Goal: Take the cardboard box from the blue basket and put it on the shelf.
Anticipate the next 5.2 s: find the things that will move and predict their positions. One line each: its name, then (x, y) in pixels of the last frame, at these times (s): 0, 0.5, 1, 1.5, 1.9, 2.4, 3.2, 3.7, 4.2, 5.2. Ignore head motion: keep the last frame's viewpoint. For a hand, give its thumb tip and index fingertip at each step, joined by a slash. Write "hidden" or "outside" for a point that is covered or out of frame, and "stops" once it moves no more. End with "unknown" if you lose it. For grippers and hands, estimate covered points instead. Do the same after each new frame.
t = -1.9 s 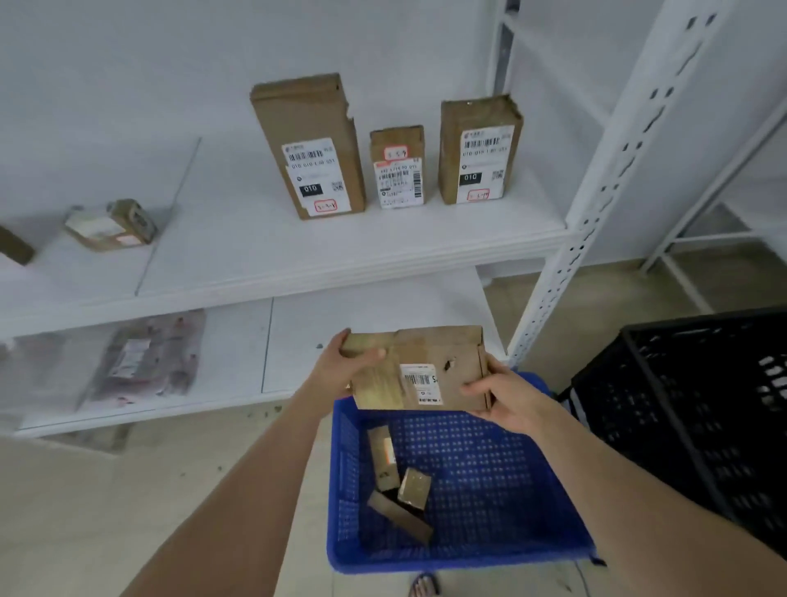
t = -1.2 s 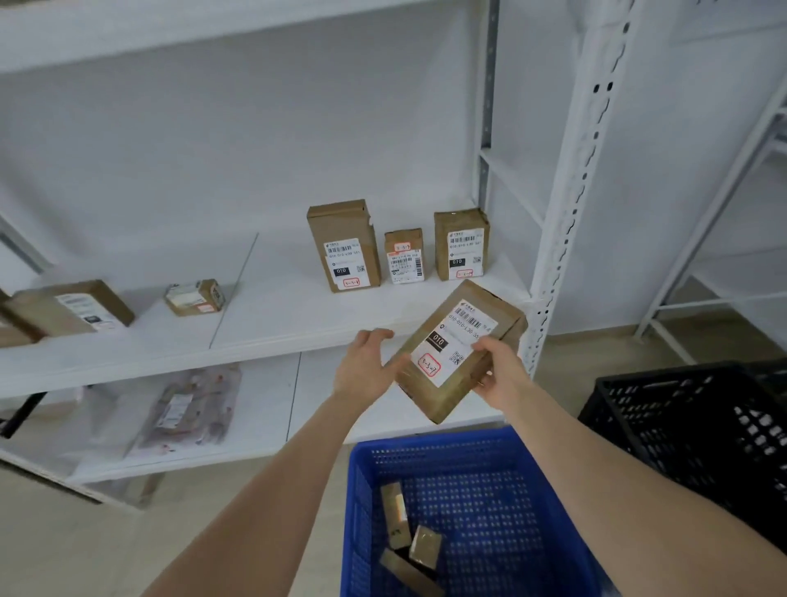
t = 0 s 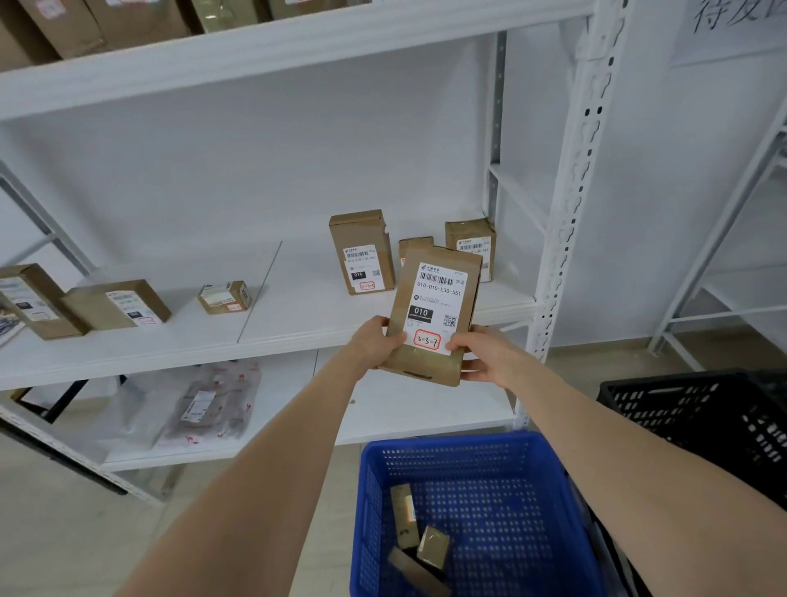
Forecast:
tall flat cardboard box with white label: (432, 315) (339, 316) (256, 322) (241, 298) (269, 281) (300, 279) (310, 282) (304, 279) (307, 280) (311, 266)
left hand: (403, 330)/(392, 322) (302, 333)/(301, 327) (208, 342)/(215, 346) (211, 306)/(215, 300) (240, 293)/(245, 284) (271, 293)/(272, 282) (289, 288)/(275, 264) (277, 282)/(291, 246) (283, 287)/(295, 250) (290, 267)/(297, 236)
right hand: (447, 352)/(445, 336) (349, 351)/(350, 336) (257, 357)/(263, 342) (248, 321)/(249, 310) (272, 304)/(277, 290) (311, 299)/(316, 285) (321, 298)/(337, 285) (310, 288)/(327, 266) (303, 312)/(322, 284) (299, 308)/(314, 281)

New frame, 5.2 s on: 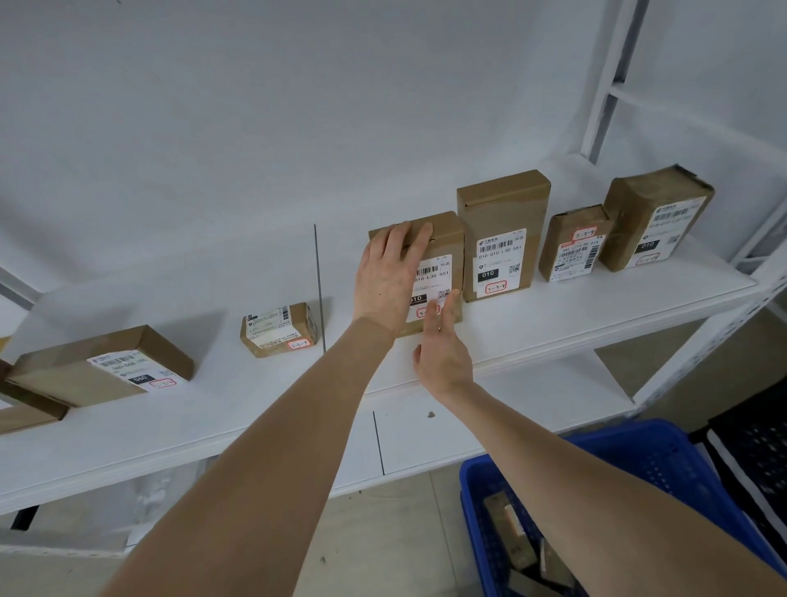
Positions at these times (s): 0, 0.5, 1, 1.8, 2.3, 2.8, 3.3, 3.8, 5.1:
tall flat cardboard box with white label: (428, 273) (414, 255) (415, 252) (409, 256) stops
small taped box with yellow label: (553, 565) (553, 565) (553, 565) (553, 565) (553, 565) (553, 565) (559, 563) (596, 512) outside
left hand: (406, 282)/(417, 230) (392, 267)/(403, 215) (390, 256)/(406, 202) (454, 307)/(474, 272) (568, 436)/(574, 402) (582, 520)/(577, 504) (545, 545)/(541, 542) (589, 516)/(598, 505) outside
right hand: (422, 342)/(436, 295) (408, 324)/(422, 278) (418, 328)/(428, 281) (475, 338)/(489, 290) (620, 432)/(612, 400) (615, 526)/(622, 505) (563, 535)/(578, 545) (597, 494)/(601, 509) outside

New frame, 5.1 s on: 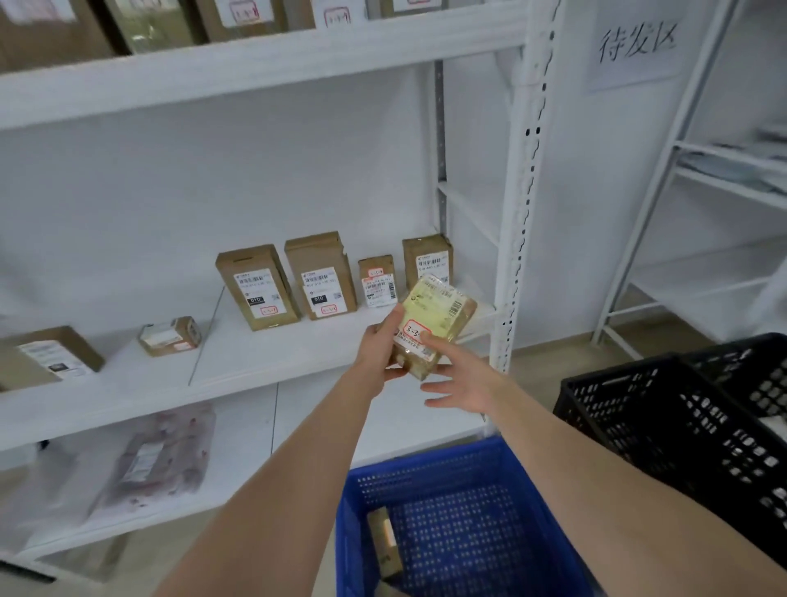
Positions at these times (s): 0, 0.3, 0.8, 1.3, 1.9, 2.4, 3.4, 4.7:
small taped box with yellow label: (432, 325) (420, 314) (333, 316) (182, 330) (158, 359) (125, 309) (192, 340) (188, 334)
left hand: (404, 308)/(403, 329) (395, 299)/(391, 312) (317, 308)/(311, 296) (165, 317)/(163, 296) (130, 341)/(139, 324) (101, 296)/(110, 284) (173, 343)/(163, 336) (167, 333)/(195, 321)
right hand: (419, 338)/(422, 351) (416, 335)/(421, 331) (344, 340)/(351, 326) (208, 355)/(219, 333) (189, 381)/(190, 380) (167, 332)/(176, 329) (223, 364)/(228, 364) (207, 362)/(221, 333)

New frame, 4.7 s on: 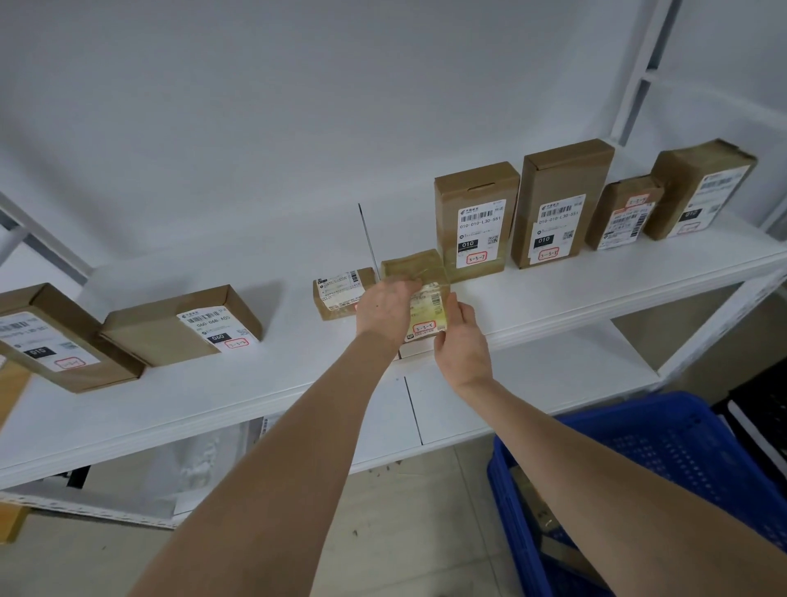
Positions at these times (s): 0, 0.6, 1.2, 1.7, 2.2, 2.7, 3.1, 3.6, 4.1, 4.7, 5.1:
small taped box with yellow label: (419, 295) (418, 292) (418, 290) (418, 289) (416, 281) (412, 270) (408, 260) (406, 257) (408, 255) (402, 264) (402, 264)
left hand: (391, 295)/(420, 276) (388, 292)/(415, 272) (390, 288)/(415, 270) (392, 288)/(414, 269) (386, 285)/(412, 264) (384, 269)/(406, 254) (379, 260)/(402, 242) (379, 261)/(401, 239) (389, 275)/(401, 241) (412, 297)/(428, 262) (499, 335)/(514, 293)
right hand: (441, 332)/(450, 292) (428, 348)/(442, 306) (442, 332)/(441, 308) (438, 333)/(445, 305) (431, 335)/(447, 293) (425, 325)/(441, 284) (420, 311)/(434, 275) (418, 309)/(434, 272) (417, 313)/(432, 273) (440, 326)/(448, 276) (530, 350)/(537, 301)

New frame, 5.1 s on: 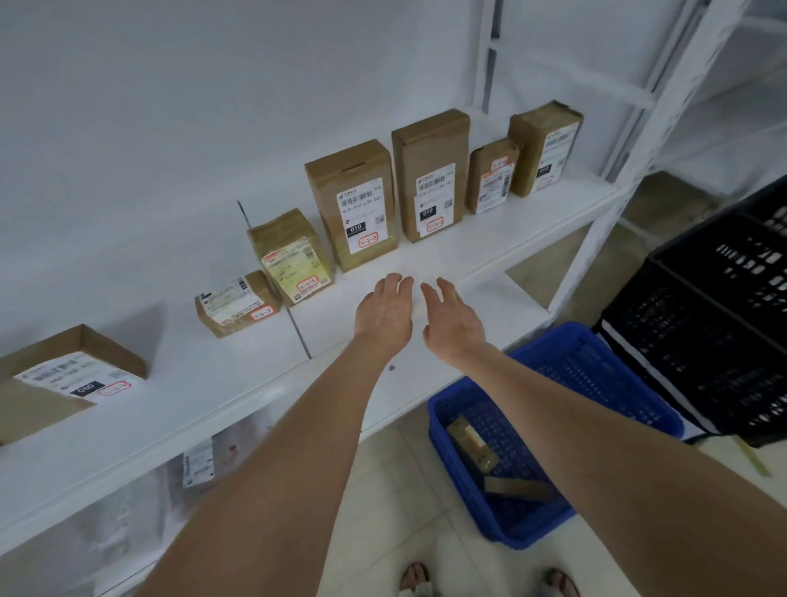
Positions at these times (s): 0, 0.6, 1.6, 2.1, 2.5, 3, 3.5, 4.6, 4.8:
taped cardboard box with orange-edged label: (472, 444) (472, 444) (472, 442) (526, 407) (573, 341) (643, 240) (659, 191) (555, 243) (481, 273)
left hand: (399, 313)/(405, 270) (551, 354)/(544, 332) (494, 438)/(458, 448) (537, 411)/(529, 412) (571, 356)/(573, 350) (623, 238)/(588, 260) (643, 188)/(596, 195) (508, 225)/(467, 231) (415, 260)/(393, 270)
right hand: (429, 321)/(427, 273) (586, 351)/(578, 321) (494, 428)/(491, 439) (538, 395)/(537, 402) (590, 336)/(582, 354) (679, 231)/(671, 242) (727, 175)/(705, 194) (629, 230)/(601, 220) (548, 258)/(527, 243)

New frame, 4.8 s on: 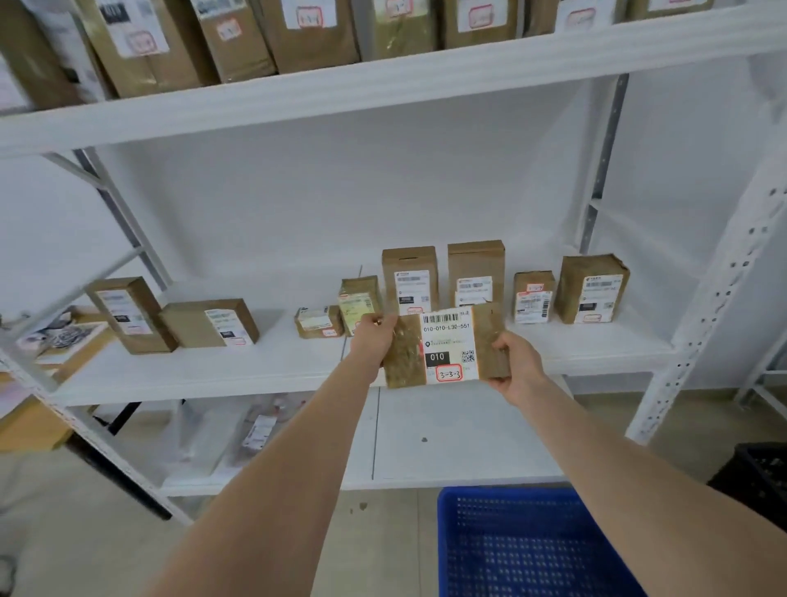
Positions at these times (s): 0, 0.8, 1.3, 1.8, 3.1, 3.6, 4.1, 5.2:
taped cardboard box with orange-edged label: (445, 345) (276, 334) (229, 341) (219, 336) (233, 317) (233, 315) (232, 313) (286, 334)
left hand: (393, 314)/(386, 319) (256, 320)/(261, 317) (221, 336)/(213, 324) (227, 349)/(237, 320) (235, 338)/(249, 310) (240, 332)/(250, 302) (241, 333)/(250, 301) (485, 497)/(501, 475)
right hand: (491, 349)/(490, 338) (328, 347)/(335, 335) (278, 352)/(291, 348) (271, 351)/(275, 328) (278, 333)/(278, 309) (278, 332)/(280, 304) (275, 333)/(279, 302) (529, 520)/(547, 478)

